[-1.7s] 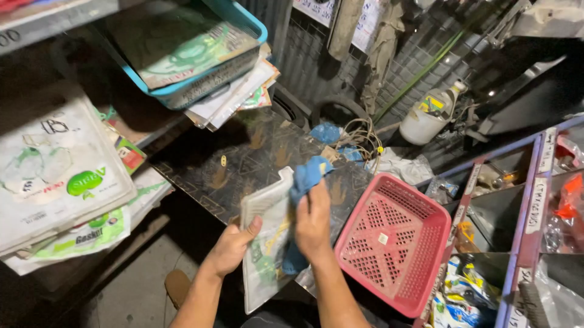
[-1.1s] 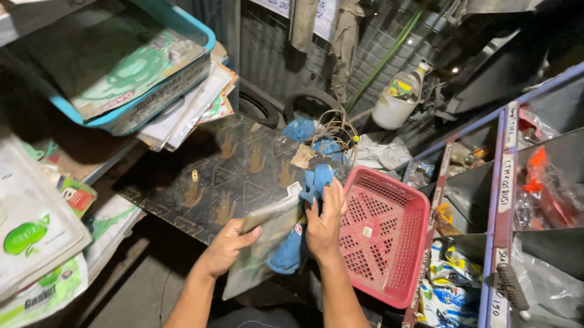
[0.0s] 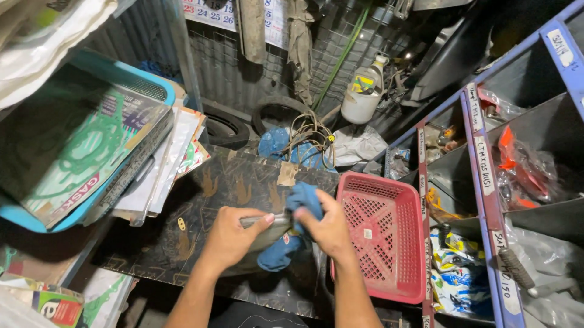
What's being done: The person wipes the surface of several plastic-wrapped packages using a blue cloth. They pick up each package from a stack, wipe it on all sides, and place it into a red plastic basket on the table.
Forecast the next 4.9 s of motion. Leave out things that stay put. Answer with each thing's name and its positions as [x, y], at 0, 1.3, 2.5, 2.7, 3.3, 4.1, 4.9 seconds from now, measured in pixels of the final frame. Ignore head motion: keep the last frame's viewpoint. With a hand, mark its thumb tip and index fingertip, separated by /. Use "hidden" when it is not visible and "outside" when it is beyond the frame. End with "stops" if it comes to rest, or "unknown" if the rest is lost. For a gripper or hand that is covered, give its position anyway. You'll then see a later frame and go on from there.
blue cloth: [294, 221] [302, 249] [314, 228] [289, 209] [315, 215] [305, 205] [312, 209]
clear package of yellow and green gaskets: [265, 239] [281, 250] [270, 254] [263, 250] [268, 254] [259, 225] [267, 224]
left hand: [270, 221]/[271, 215] [282, 214]/[277, 206] [261, 203]/[264, 205] [270, 211]/[272, 213] [257, 206]/[256, 206] [248, 187]/[254, 186] [236, 184]/[228, 175]
right hand: [294, 214]/[297, 190] [304, 223]/[314, 228] [326, 191]/[319, 197] [285, 208]/[290, 209] [316, 201]/[312, 200] [305, 203]/[305, 208] [309, 204]/[311, 210]

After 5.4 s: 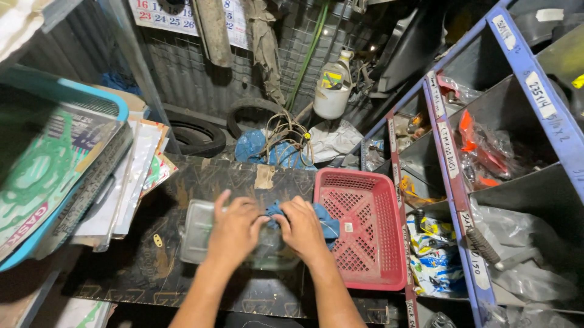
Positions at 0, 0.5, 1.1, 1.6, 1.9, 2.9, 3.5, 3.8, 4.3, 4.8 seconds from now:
blue cloth: [321, 221] [300, 203] [282, 208] [309, 204] [294, 235] [302, 231] [291, 240] [295, 250] [272, 214] [257, 223]
clear package of yellow and green gaskets: [251, 239] [232, 251] [243, 240] [239, 229] [249, 232] [249, 228] [243, 224] [239, 220] [231, 226] [212, 227]
left hand: [267, 218]/[261, 219] [233, 210]/[233, 212] [256, 215]/[253, 218] [247, 211]/[245, 214] [256, 214]/[254, 216] [221, 205]/[225, 206] [231, 182]/[232, 188] [233, 184]/[238, 187] [248, 201]/[247, 205] [248, 206]/[247, 208]
right hand: [274, 218]/[279, 215] [298, 203]/[294, 203] [276, 215]/[280, 209] [308, 199]/[305, 195] [285, 219]/[293, 215] [326, 204]/[314, 209] [288, 217]/[285, 214] [310, 215]/[301, 226] [283, 185]/[281, 184] [258, 203]/[256, 199]

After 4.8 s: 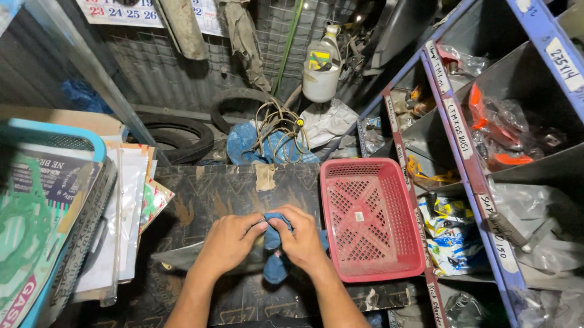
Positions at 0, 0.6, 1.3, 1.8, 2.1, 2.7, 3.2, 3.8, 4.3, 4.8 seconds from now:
blue cloth: [275, 244] [280, 249] [298, 238] [303, 235] [300, 229] [308, 233] [305, 230] [312, 236] stops
clear package of yellow and green gaskets: [228, 255] [235, 251] [235, 229] [243, 226] [243, 231] [238, 217] [243, 232] [262, 251] [267, 242] [271, 242]
left hand: [262, 227]/[260, 227] [264, 224]/[262, 221] [235, 185]/[239, 195] [246, 184]/[250, 191] [251, 194]/[257, 196] [207, 175]/[212, 188] [213, 180]/[220, 191] [237, 198]/[231, 181] [294, 222]/[294, 221] [290, 211]/[284, 205]
right hand: [273, 223]/[269, 218] [284, 223]/[282, 215] [301, 224]/[297, 216] [305, 225]/[300, 215] [303, 219]/[301, 212] [316, 215]/[310, 208] [314, 208]/[303, 201] [314, 213]/[308, 211] [301, 221]/[312, 228] [307, 220]/[306, 220]

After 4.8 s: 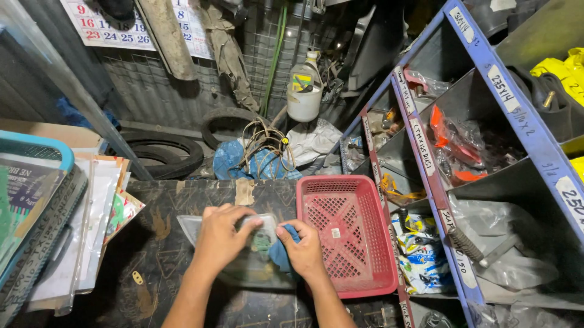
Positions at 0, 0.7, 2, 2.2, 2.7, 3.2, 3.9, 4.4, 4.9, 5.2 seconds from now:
blue cloth: [281, 250] [274, 260] [274, 239] [276, 236] [274, 229] [278, 244] [290, 246] [311, 263] [305, 287] [318, 284]
clear package of yellow and green gaskets: [241, 252] [240, 269] [244, 253] [226, 249] [237, 260] [220, 260] [245, 242] [230, 251] [255, 236] [319, 208]
left hand: [259, 221]/[256, 216] [257, 228]/[252, 224] [242, 210]/[243, 213] [204, 198]/[207, 200] [224, 213]/[229, 214] [175, 210]/[173, 209] [263, 238]/[263, 227] [224, 224]/[226, 224] [249, 210]/[244, 193] [260, 220]/[245, 204]
right hand: [278, 232]/[279, 232] [274, 233]/[271, 233] [273, 222]/[276, 236] [273, 235]/[276, 245] [271, 229]/[262, 219] [270, 247]/[275, 251] [283, 246]/[287, 248] [312, 230]/[301, 238] [301, 243]/[300, 239] [362, 238]/[355, 232]

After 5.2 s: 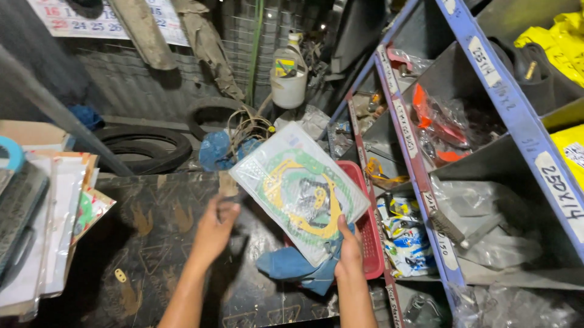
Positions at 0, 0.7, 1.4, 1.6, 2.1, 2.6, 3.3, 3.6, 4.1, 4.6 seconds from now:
blue cloth: [301, 268] [318, 305] [336, 309] [333, 288] [258, 270] outside outside outside outside outside
clear package of yellow and green gaskets: [300, 192] [329, 232] [326, 226] [316, 225] stops
left hand: [237, 208]/[222, 194] [306, 245]/[295, 257] [297, 249]/[295, 242] [312, 250]/[311, 252] [242, 255]/[255, 256] outside outside outside outside outside
right hand: [342, 219]/[337, 214] [348, 267]/[336, 274] [335, 261]/[343, 290] [343, 238]/[331, 245] [257, 280]/[256, 233] [139, 327]/[125, 315] outside outside outside outside

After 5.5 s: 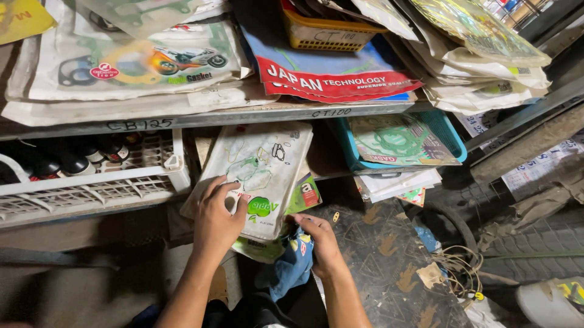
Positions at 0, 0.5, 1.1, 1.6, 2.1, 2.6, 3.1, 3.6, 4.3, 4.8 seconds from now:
blue cloth: [289, 264] [291, 260] [307, 260] [409, 263] [415, 283] outside [431, 325] [446, 300] [426, 304] [477, 315]
white gasket package with green apple logo: [251, 178] [260, 181] [266, 183] [281, 188] [331, 234] [379, 311] [391, 299] [388, 309] [370, 312] [370, 325]
left hand: [245, 201]/[238, 191] [222, 196]/[215, 186] [233, 190]/[237, 182] [263, 204]/[266, 191] [317, 254]/[321, 238] [391, 316]/[394, 303] [393, 310]/[410, 281] [403, 299]/[414, 285] [407, 299]/[416, 299] [419, 305]/[435, 312]
right hand: [299, 221]/[288, 221] [300, 220]/[300, 209] [314, 228]/[316, 217] [467, 283]/[453, 258] [434, 303]/[441, 275] outside/[471, 327] outside/[482, 327] [440, 297]/[479, 289] [453, 300]/[456, 295] [479, 318]/[497, 307]

